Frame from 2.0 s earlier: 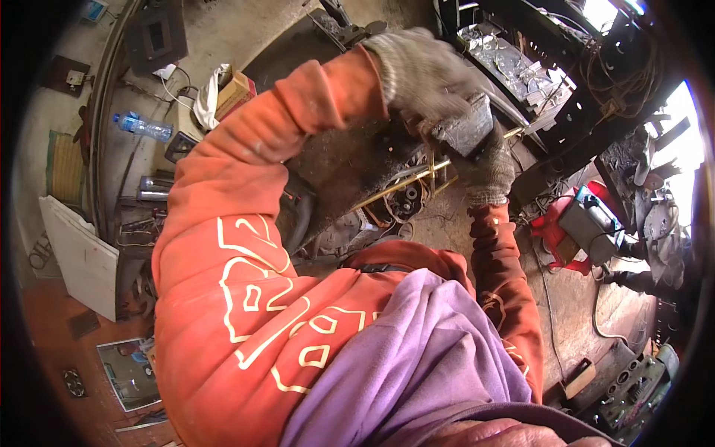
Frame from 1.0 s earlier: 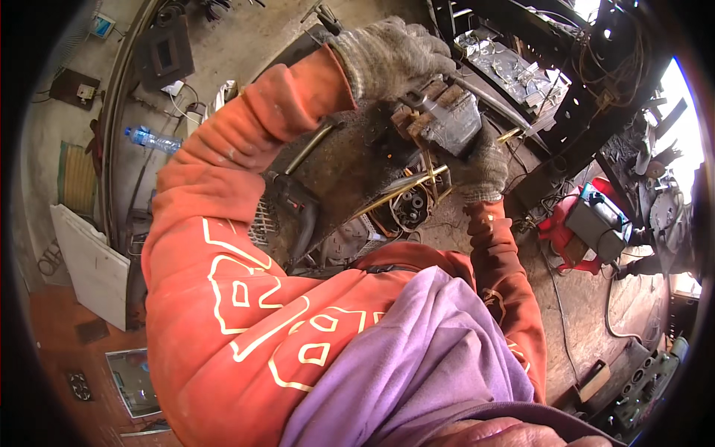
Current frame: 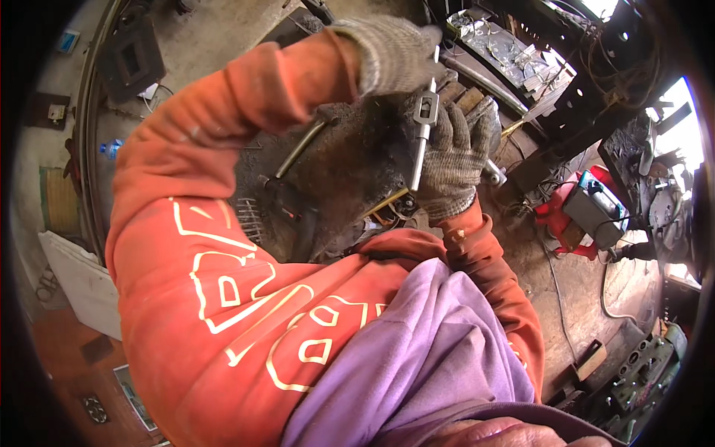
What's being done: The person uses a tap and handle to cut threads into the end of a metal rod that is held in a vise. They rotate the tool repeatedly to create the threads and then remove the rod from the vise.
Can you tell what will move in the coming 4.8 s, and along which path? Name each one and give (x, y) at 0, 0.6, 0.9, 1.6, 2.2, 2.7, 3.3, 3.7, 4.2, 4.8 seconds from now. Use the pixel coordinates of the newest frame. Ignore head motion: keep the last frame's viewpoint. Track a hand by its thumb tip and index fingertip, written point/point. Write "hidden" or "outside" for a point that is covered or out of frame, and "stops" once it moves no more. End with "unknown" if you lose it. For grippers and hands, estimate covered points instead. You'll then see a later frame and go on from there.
silver tap wrench: (426, 110) (442, 117) (451, 122) (434, 117) (432, 107) (464, 139) (428, 117) (412, 120) (437, 93) (339, 150)
left hand: (436, 82)/(455, 65) (448, 117)/(462, 90) (456, 97)/(497, 98) (435, 97)/(469, 78) (437, 86)/(464, 75) (455, 121)/(486, 106) (432, 95)/(440, 78) (413, 100)/(421, 86) (416, 89)/(418, 83) (349, 143)/(341, 138)
right hand: (399, 149)/(412, 115) (412, 145)/(420, 117) (406, 145)/(416, 116) (407, 142)/(418, 114) (404, 141)/(414, 109) (407, 145)/(419, 114) (408, 159)/(411, 124) (404, 160)/(409, 125) (415, 151)/(418, 117) (457, 172)/(469, 141)

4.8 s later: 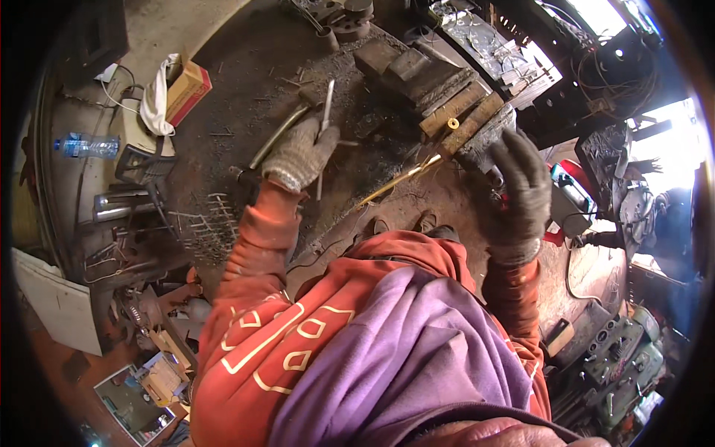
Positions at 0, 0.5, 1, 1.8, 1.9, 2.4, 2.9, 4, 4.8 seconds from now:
silver tap wrench: (324, 139) (313, 135) (304, 155) stops
brass rod frame: (416, 171) (416, 171) (401, 179) (395, 194) (389, 203) (360, 248) (362, 263) (435, 173) (446, 159)
steel vise handle: hidden hidden (506, 168) (487, 179) (487, 179) (487, 179) (487, 179) (524, 165) (518, 173)
left hand: (338, 132)/(327, 125) (336, 159)/(323, 149) (435, 166)/(424, 159) (411, 190)/(402, 184) (403, 201)/(399, 194) (388, 299)/(372, 275) (370, 270)/(368, 263) (438, 179)/(430, 175) (444, 171)/(442, 165)
right hand: (470, 175)/(488, 147) (486, 178)/(479, 169) (506, 135)/(496, 135) (419, 198)/(419, 193) (420, 173)/(419, 173) (382, 195)/(378, 198) (394, 234)/(392, 238) (550, 148)/(558, 129) (534, 157)/(537, 138)

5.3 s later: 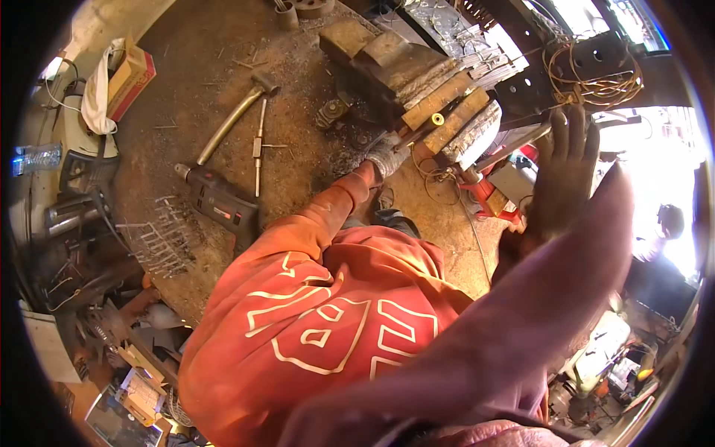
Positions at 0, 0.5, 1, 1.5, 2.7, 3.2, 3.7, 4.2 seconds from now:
brass rod frame: (407, 142) (403, 142) (393, 153) (380, 168) stops
gray electric drill: (226, 206) (226, 206) (226, 206) (226, 206) (234, 213) (509, 248) (638, 219) (668, 156)
steel vise handle: (512, 148) (484, 158) (487, 154) (470, 159) hidden hidden hidden hidden
left hand: (410, 149)/(407, 143) (405, 158)/(399, 150) (467, 117)/(434, 73) (467, 105)/(452, 74) (219, 191)/(222, 183) (422, 251)/(366, 151) (558, 206)/(618, 137) (618, 183)/(642, 117)
right hand: (559, 146)/(553, 125) (496, 130)/(496, 123) (498, 157)/(482, 129) (463, 161)/(447, 141) (294, 250)/(285, 221) (481, 303)/(529, 259) (632, 260)/(682, 266) unknown

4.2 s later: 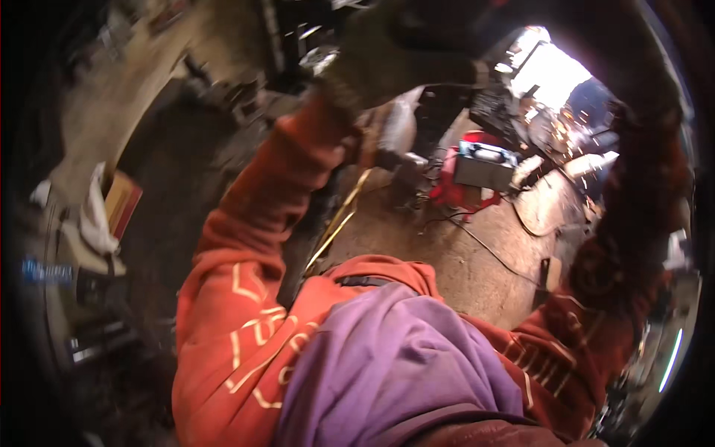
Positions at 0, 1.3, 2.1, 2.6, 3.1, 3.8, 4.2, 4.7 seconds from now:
silver tap wrench: (245, 222) (245, 222) hidden hidden (248, 235) (273, 140) (353, 102) (341, 107)
gray electric drill: (458, 22) (380, 50) (341, 150) (312, 237) (256, 306) (259, 304) (227, 270) (227, 270)
left hand: (466, 73)/(449, 24) (410, 89)/(394, 52) (451, 76)/(427, 16) (247, 227)/(233, 195) (207, 275)/(222, 279) (218, 272)/(215, 288) (330, 106)/(313, 89) (327, 116)/(321, 109)
right hand: (495, 29)/(469, 7) (441, 46)/(413, 16) (483, 73)/(484, 29) (352, 271)/(340, 205) (252, 225)/(238, 230) (283, 155)/(269, 135) (354, 117)/(342, 100) (351, 118)/(341, 103)

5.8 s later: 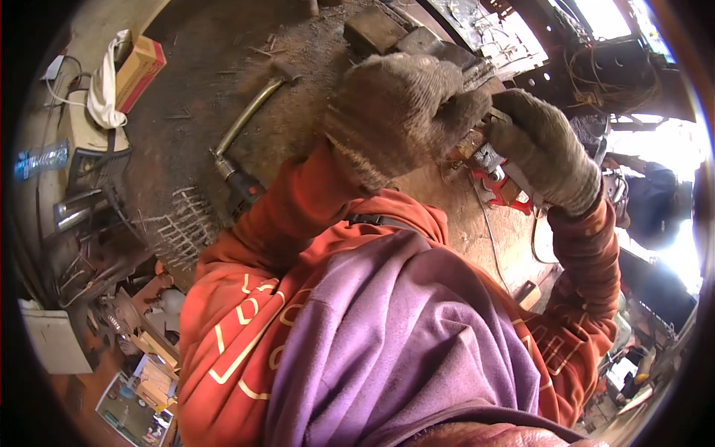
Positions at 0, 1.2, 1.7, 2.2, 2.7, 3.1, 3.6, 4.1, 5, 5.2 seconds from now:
silver tap wrench: (495, 114) (490, 149) (486, 115) (492, 115) (501, 131) (474, 138) (478, 117) (496, 117) (477, 116) (490, 116)
left hand: (482, 107)/(463, 94) (500, 189)/(473, 144) (456, 163)/(459, 127) (497, 74)/(481, 73) (523, 75)/(508, 59) (440, 192)/(439, 169) (476, 137)/(471, 104) (493, 63)/(506, 57) (462, 131)/(477, 107) (475, 132)/(484, 106)
right hand: (487, 120)/(483, 106) (450, 96)/(446, 71) (477, 107)/(472, 104) (485, 157)/(472, 142) (513, 111)/(514, 83) (410, 85)/(422, 74) (489, 107)/(468, 93) (494, 128)/(486, 139) (470, 60)/(460, 17) (486, 78)/(465, 55)

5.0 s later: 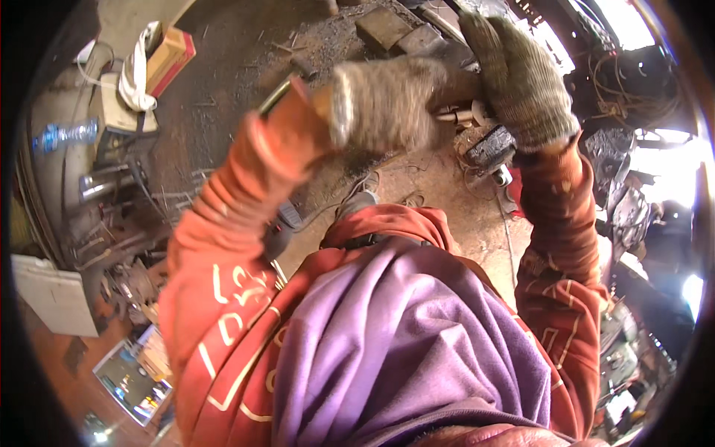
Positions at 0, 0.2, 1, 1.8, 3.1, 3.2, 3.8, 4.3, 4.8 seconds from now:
silver tap wrench: (478, 114) (489, 113) (500, 107) (478, 112) (491, 118) (485, 112) (501, 109) (502, 109) (488, 99)
left hand: (460, 128)/(479, 105) (469, 127)/(482, 102) (544, 83)/(557, 89) (437, 121)/(474, 81) (369, 68)/(364, 52) (379, 62)/(382, 51) (516, 44)/(521, 18) (534, 177)/(542, 128) (538, 33)/(542, 14)
right hand: (475, 59)/(464, 16) (486, 75)/(468, 53) (497, 116)/(480, 131) (508, 113)/(514, 106) (498, 130)/(505, 106) (499, 130)/(511, 102) (500, 105)/(486, 127) (426, 42)/(403, 30) (446, 122)/(482, 64)

